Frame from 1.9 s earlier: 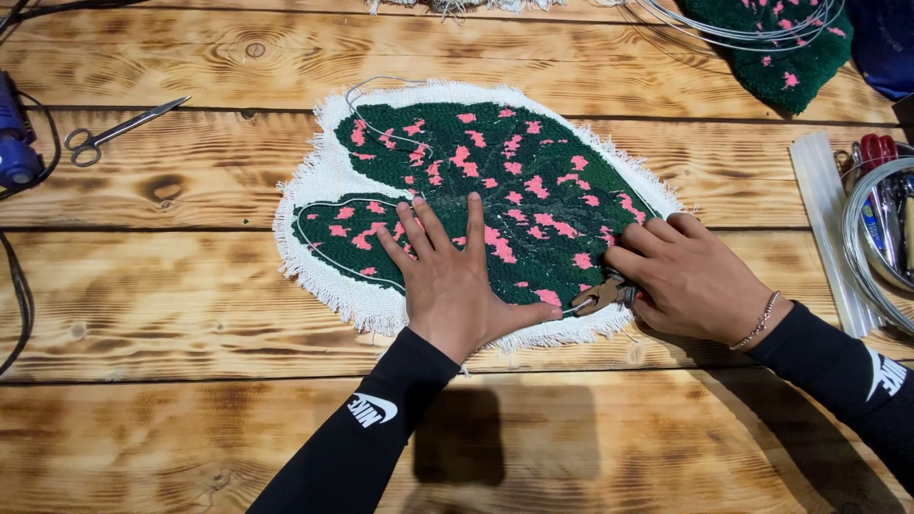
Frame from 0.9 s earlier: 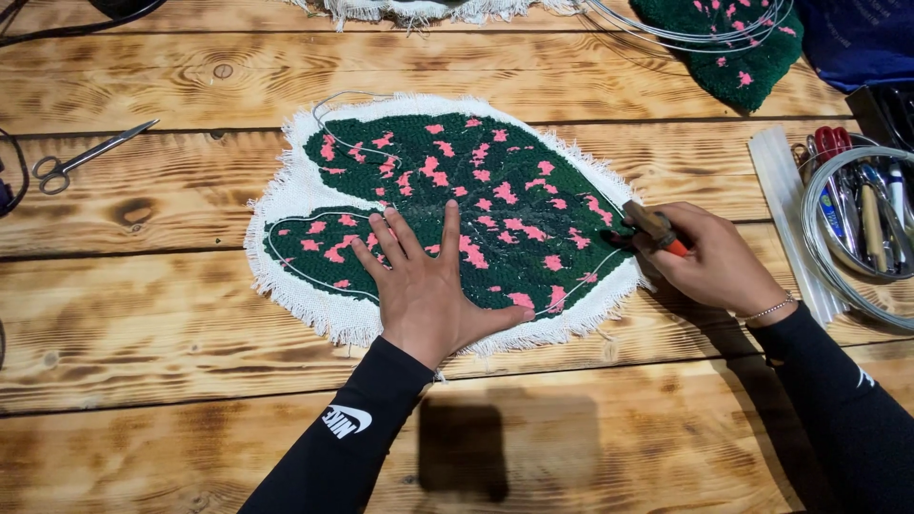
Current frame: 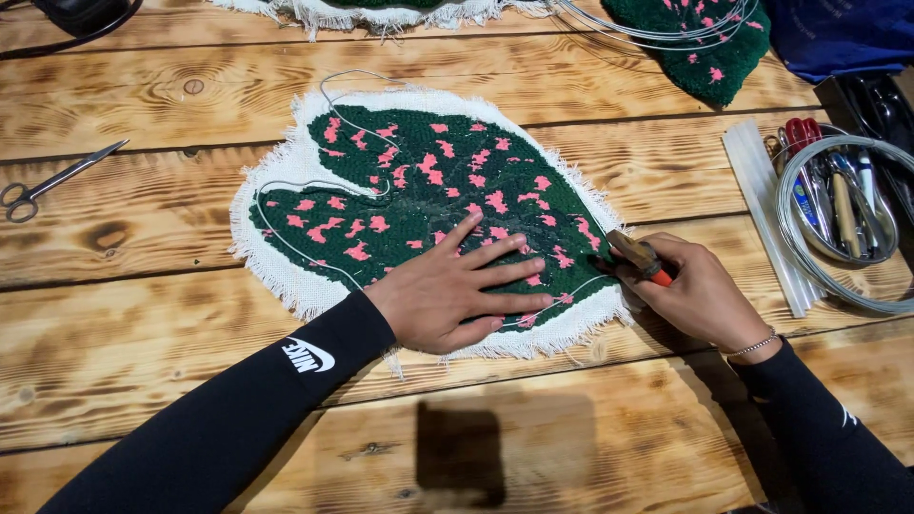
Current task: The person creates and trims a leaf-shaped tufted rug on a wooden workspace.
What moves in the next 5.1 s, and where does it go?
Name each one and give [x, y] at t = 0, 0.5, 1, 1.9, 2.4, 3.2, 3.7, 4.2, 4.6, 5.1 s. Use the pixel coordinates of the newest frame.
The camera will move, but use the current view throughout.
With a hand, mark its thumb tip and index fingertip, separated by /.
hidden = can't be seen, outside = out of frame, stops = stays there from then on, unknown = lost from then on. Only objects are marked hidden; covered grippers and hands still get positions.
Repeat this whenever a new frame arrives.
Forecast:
pliers with red and black handles: [651, 268] [656, 275] [602, 292] [594, 294] [622, 284] [620, 210] [614, 275] [593, 303] [592, 305] [677, 279]
leaf-shaped wire outline: [553, 164] [554, 167] [546, 162] [535, 149] [539, 148] [533, 126] [530, 164] [538, 154] stops
left hand: [500, 323]/[549, 303] [495, 340]/[524, 333] [488, 346]/[511, 337] [488, 345]/[512, 339] [488, 344]/[516, 335] [490, 348]/[518, 339] [489, 347]/[517, 338] [489, 348]/[520, 339] [488, 348]/[516, 341] [496, 347]/[522, 339]
right hand: [622, 278]/[612, 252] [634, 287]/[625, 253] [609, 300]/[596, 262] [605, 293]/[580, 270] [633, 289]/[611, 250] [605, 219]/[620, 209] [600, 290]/[593, 261] [589, 319]/[590, 279] [592, 323]/[591, 280] [665, 293]/[687, 268]

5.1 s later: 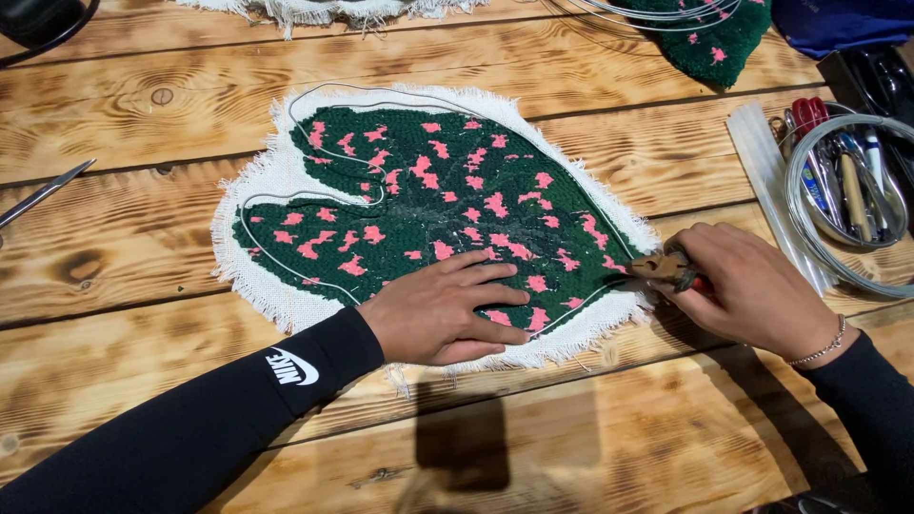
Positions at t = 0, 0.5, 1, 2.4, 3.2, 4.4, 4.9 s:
pliers with red and black handles: [681, 273] [633, 346] [632, 336] [662, 266] [645, 261] [665, 257] [669, 256]
left hand: [498, 356]/[525, 345] [488, 333]/[521, 342] [567, 327]/[575, 311] [566, 315]/[570, 300] [556, 323]/[562, 300] [554, 314]/[560, 298] [553, 311]/[558, 298]
right hand: [669, 288]/[691, 261] [642, 347]/[595, 296] [642, 344]/[591, 289] [688, 270]/[668, 254] [658, 266]/[626, 237] [678, 268]/[654, 235] [681, 266]/[653, 226]

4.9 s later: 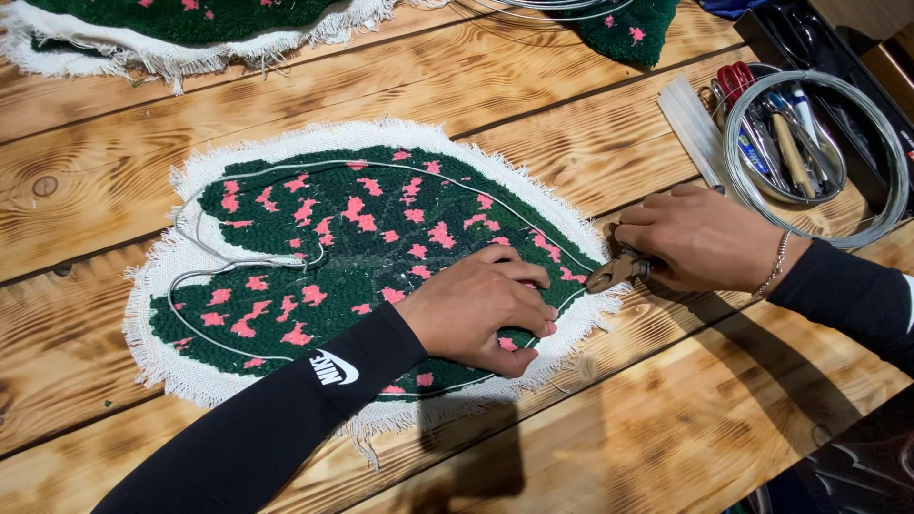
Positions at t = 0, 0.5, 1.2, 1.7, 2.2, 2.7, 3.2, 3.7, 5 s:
pliers with red and black handles: [638, 266] [661, 258] [670, 256] [655, 268] [660, 278] [660, 286] [652, 288] [653, 289] [629, 255]
left hand: [530, 355]/[532, 337] [531, 356]/[538, 337] [544, 349]/[544, 332] [542, 344]/[566, 301] stops
right hand: [652, 274]/[616, 236] [678, 270]/[642, 221] [678, 272]/[690, 243] [663, 283]/[679, 272] [674, 295]/[672, 276] [670, 318]/[687, 279] [660, 325]/[677, 287] [660, 319]/[684, 292] [649, 265]/[634, 223]

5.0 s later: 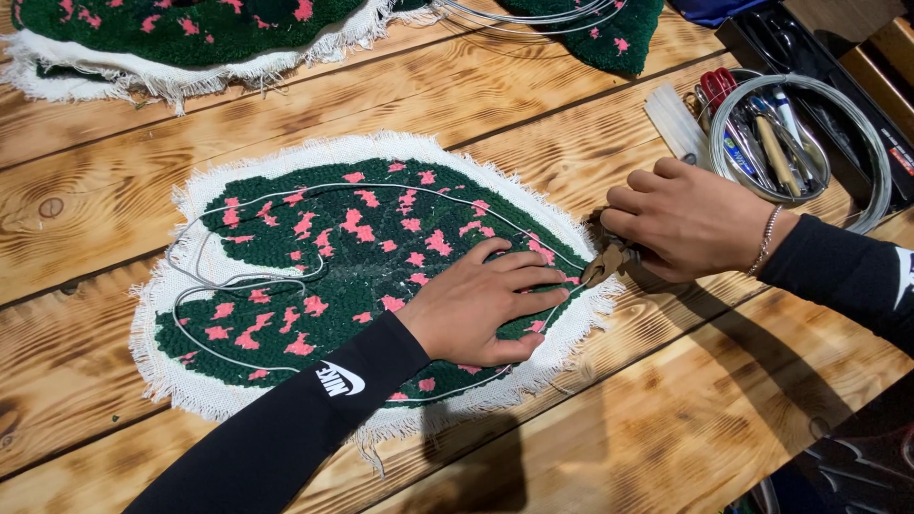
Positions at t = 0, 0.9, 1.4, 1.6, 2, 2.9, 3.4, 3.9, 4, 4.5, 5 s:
pliers with red and black handles: [620, 253] [597, 290] [606, 290] [605, 286] [604, 282] [602, 281] [601, 277] [599, 278] [599, 278] [592, 277] [592, 270]
leaf-shaped wire outline: [466, 204] [451, 202] [446, 196] [429, 208] [425, 206] [418, 204] [417, 202] [417, 204] [417, 204] [410, 201] [404, 204]
left hand: [539, 342]/[562, 297] [541, 349]/[552, 314] [391, 369]/[381, 363] [241, 361]/[228, 354] [225, 379]/[195, 374] [286, 371]/[219, 302] [300, 364]/[216, 298] [328, 366]/[264, 291] [329, 367]/[268, 292] [290, 386]/[274, 299] [161, 356]/[217, 294]
right hand: [639, 261]/[623, 221] [587, 306]/[557, 254] [595, 307]/[571, 267] [596, 304]/[572, 269] [594, 299]/[579, 268] [580, 298]/[569, 269] [583, 295]/[569, 269] [581, 293]/[565, 265] [581, 294]/[566, 268] [575, 294]/[561, 273] [571, 290]/[562, 270]

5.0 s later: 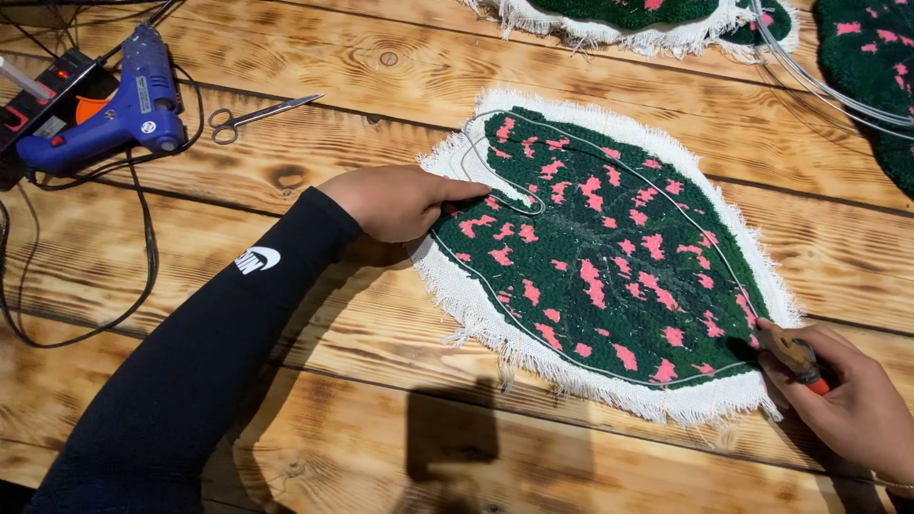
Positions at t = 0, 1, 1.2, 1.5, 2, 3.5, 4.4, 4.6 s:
pliers with red and black handles: [803, 366] [854, 338] [853, 337] [837, 318] [826, 302] [836, 310] [882, 329] [884, 323]
leaf-shaped wire outline: [673, 201] [712, 213] [709, 208] [709, 208] [715, 210] [720, 212] stops
left hand: [434, 209]/[488, 188] [541, 334]/[551, 201] [544, 331]/[554, 203] [547, 331]/[552, 203] [549, 327]/[554, 202] [549, 330]/[552, 208] stops
right hand: [764, 370]/[764, 347] [792, 354]/[766, 315] [790, 352]/[771, 319] [793, 344]/[778, 316] [781, 340]/[779, 310] [791, 347]/[782, 309] [848, 337]/[889, 320] [823, 336]/[821, 303]

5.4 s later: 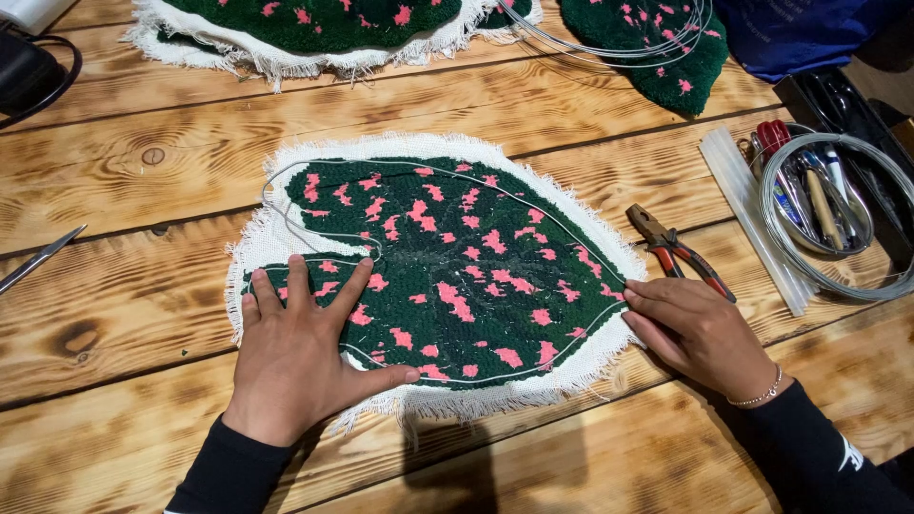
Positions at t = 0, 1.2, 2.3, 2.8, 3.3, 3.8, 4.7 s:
leaf-shaped wire outline: [523, 201] [503, 194] [499, 191] [494, 189] [491, 186] [493, 190] [513, 193]
left hand: [418, 384]/[371, 256] [389, 319]/[357, 255] [369, 296]/[348, 231] [374, 288]/[355, 225] [369, 281]/[353, 229] [371, 277]/[354, 225] [380, 278]/[363, 227]
right hand: [629, 321]/[629, 300] [557, 361]/[616, 276] [562, 366]/[622, 275] [556, 367]/[622, 283] [554, 365]/[619, 280] [552, 368]/[620, 295] [539, 360]/[616, 311]

